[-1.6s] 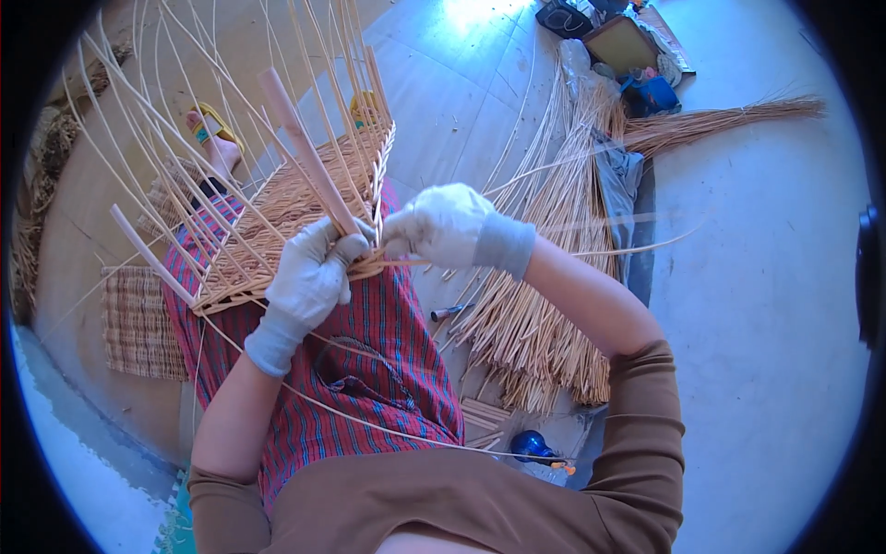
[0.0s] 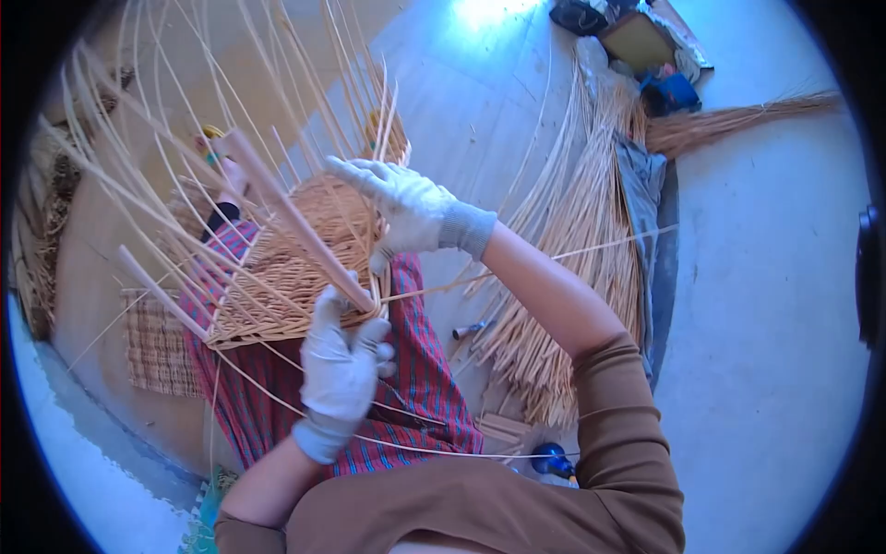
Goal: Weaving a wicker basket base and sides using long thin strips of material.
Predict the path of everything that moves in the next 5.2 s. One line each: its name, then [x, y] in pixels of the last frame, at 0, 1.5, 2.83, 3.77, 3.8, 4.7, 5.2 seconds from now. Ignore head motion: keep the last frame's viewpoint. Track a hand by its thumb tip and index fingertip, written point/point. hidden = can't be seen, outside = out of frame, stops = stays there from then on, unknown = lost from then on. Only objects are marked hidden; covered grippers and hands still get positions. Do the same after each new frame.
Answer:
rectangular wicker basket in progress: [302, 260] [299, 205] [288, 203] [286, 206] [283, 205] [287, 207] [271, 210]
left hand: [385, 323]/[358, 286] [206, 275]/[199, 266] [234, 269]/[229, 264] [233, 254]/[217, 269] [233, 255]/[217, 269] [239, 252]/[220, 261] [230, 258]/[211, 266]
right hand: [377, 262]/[330, 154] [272, 294]/[264, 236] [203, 253]/[216, 250] [284, 265]/[277, 254] [280, 280]/[265, 268] [223, 175]/[198, 134] [255, 230]/[252, 209]

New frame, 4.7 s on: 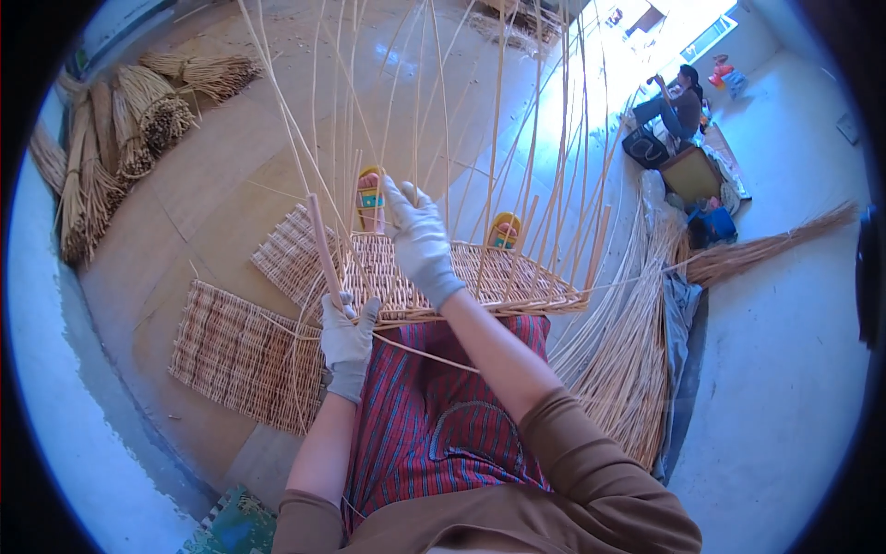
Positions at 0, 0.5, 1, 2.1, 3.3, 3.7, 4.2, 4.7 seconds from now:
left hand: [380, 301]/[350, 301] [375, 304]/[343, 302] [380, 299]/[344, 301] [388, 315]/[402, 290] [392, 313]/[400, 285] [421, 323]/[431, 299] [406, 314]/[424, 289] [431, 317]/[445, 299]
right hand: [396, 228]/[392, 181] [420, 290]/[425, 271] [397, 281]/[410, 281] [482, 307]/[477, 303] [459, 297]/[454, 265] [464, 326]/[462, 318] [487, 299]/[496, 282] [480, 288]/[485, 270]

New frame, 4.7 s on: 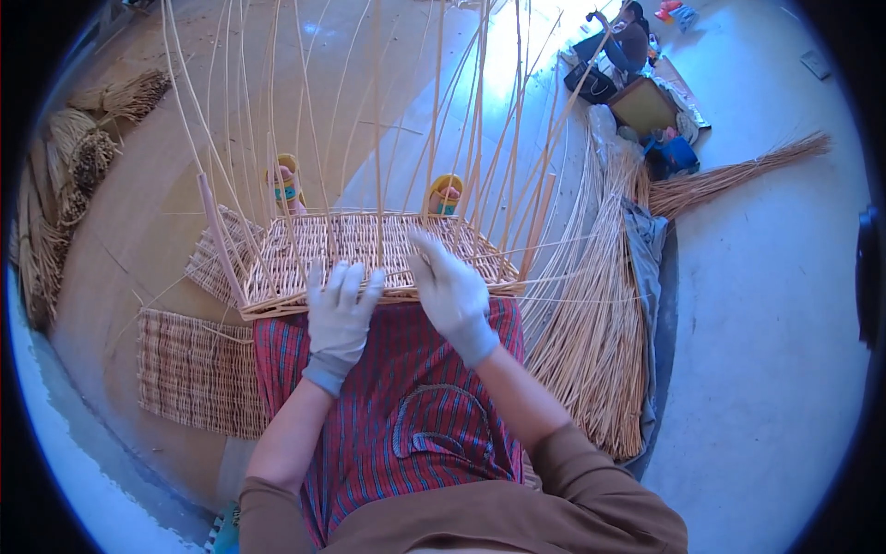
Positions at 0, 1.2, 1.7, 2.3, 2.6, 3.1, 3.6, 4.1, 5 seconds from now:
rectangular wicker basket in progress: [377, 258] [385, 257] [388, 256] [388, 258] [388, 256] [398, 257] [385, 256] [387, 259] [405, 260]
left hand: [362, 298]/[372, 277] [396, 298]/[406, 273] [412, 292]/[414, 272] [423, 299]/[436, 268] [433, 302]/[443, 281] [440, 300]/[448, 274] [420, 287]/[439, 263] [452, 305]/[466, 280] [448, 303]/[474, 279]
right hand: [407, 258]/[410, 237] [443, 268]/[443, 256] [446, 285]/[441, 269] [477, 257]/[472, 245] [452, 236]/[446, 217] [525, 294]/[513, 295] [482, 218]/[485, 189] [485, 238]/[502, 202] [524, 267]/[538, 241]

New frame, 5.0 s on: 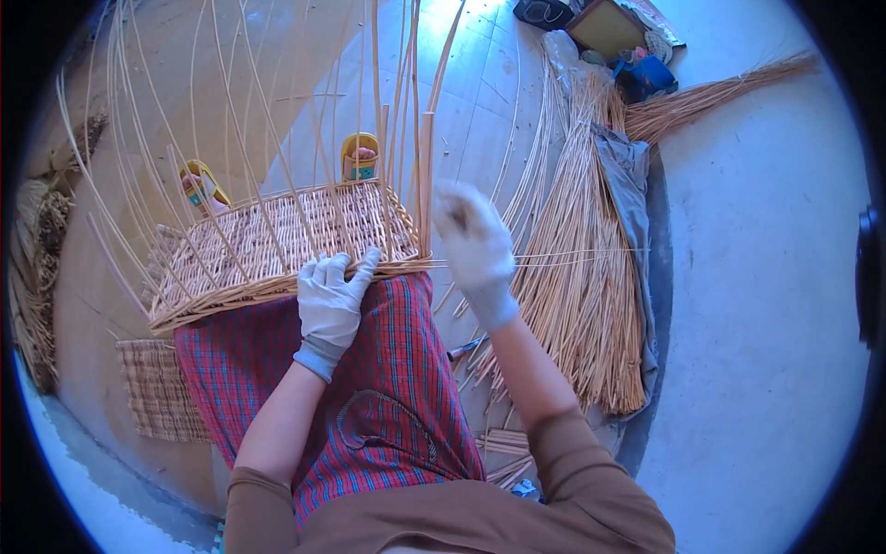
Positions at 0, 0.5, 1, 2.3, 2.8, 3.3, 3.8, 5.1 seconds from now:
rectangular wicker basket in progress: [288, 247] [299, 250] [293, 286] [255, 292] [276, 281] [291, 272] [286, 314] [280, 287]
left hand: [350, 282]/[371, 249] [383, 286]/[400, 262] [355, 345]/[360, 323] [353, 343]/[375, 317] [388, 340]/[385, 312] [374, 350]/[381, 325] [370, 440]/[362, 430] [271, 331]/[276, 315]
right hand: [426, 223]/[436, 187] [400, 226]/[409, 223] [342, 399]/[352, 380] [381, 256]/[456, 168] [405, 354]/[403, 328] [396, 310]/[400, 240] [403, 373]/[420, 329] [112, 144]/[130, 122]

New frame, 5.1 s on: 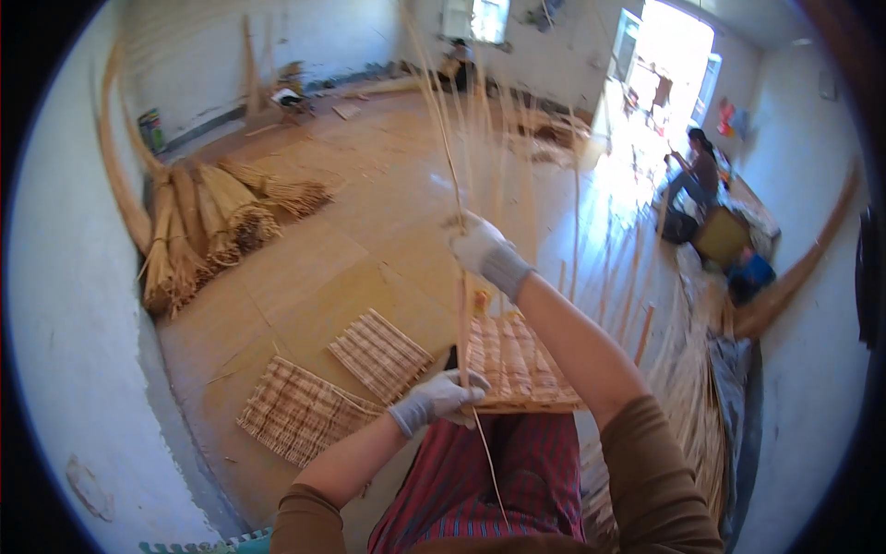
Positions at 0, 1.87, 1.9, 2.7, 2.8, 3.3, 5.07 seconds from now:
rectangular wicker basket in progress: [515, 360] [544, 365] [543, 366] [525, 361] [530, 365] [523, 362] [518, 359]
left hand: [484, 391]/[486, 387] [467, 383]/[468, 383] [467, 382]/[468, 382] [464, 384]/[461, 385] [470, 384]/[464, 385] [477, 393]/[462, 356] [498, 397]/[496, 373]
right hand: [447, 229]/[452, 224] [492, 336]/[491, 301] [481, 332]/[476, 297] [534, 369]/[549, 348] [522, 333]/[528, 292] [556, 392]/[560, 366] [507, 396]/[518, 364]

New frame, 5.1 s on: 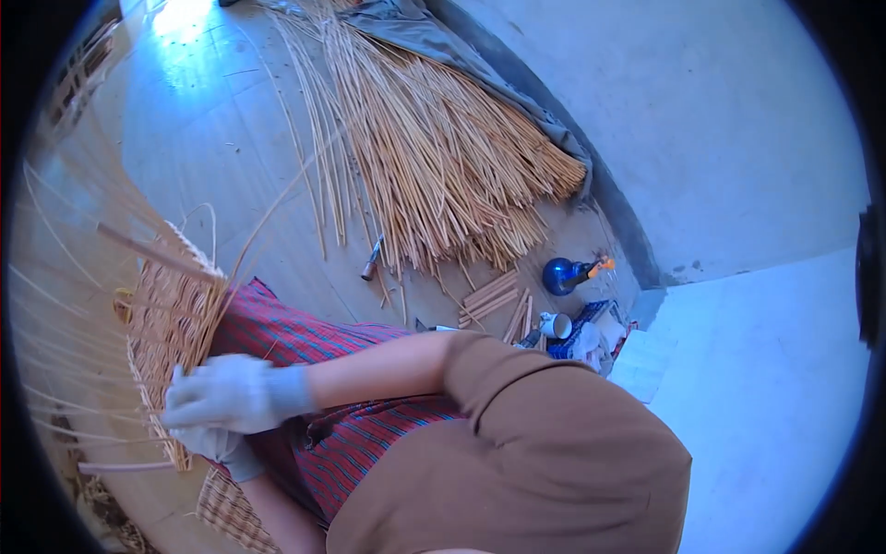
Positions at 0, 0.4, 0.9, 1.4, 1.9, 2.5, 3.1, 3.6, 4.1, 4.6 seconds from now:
rectangular wicker basket in progress: [169, 332] [170, 313] [184, 293] [179, 290] [182, 286] [172, 303] [164, 325] [160, 344] stops
long thin wicker strip: hidden hidden hidden hidden hidden [399, 176] [369, 299] [349, 312] [369, 316] [313, 299]
left hand: [203, 378]/[179, 366] [216, 346]/[191, 327] [219, 360]/[197, 346] [214, 365]/[192, 350] [218, 369]/[192, 357] [209, 376]/[194, 363] [249, 394]/[241, 384] [259, 400]/[252, 395] [264, 407]/[256, 396] [279, 413]/[269, 403]
right hand: [192, 395]/[153, 384] [399, 290]/[399, 288] [377, 269]/[383, 254] [367, 234]/[379, 216] [381, 230]/[383, 225] [413, 216]/[415, 217] [270, 381]/[268, 374] [256, 373]/[253, 363] [247, 396]/[242, 389] [221, 379]/[223, 370]

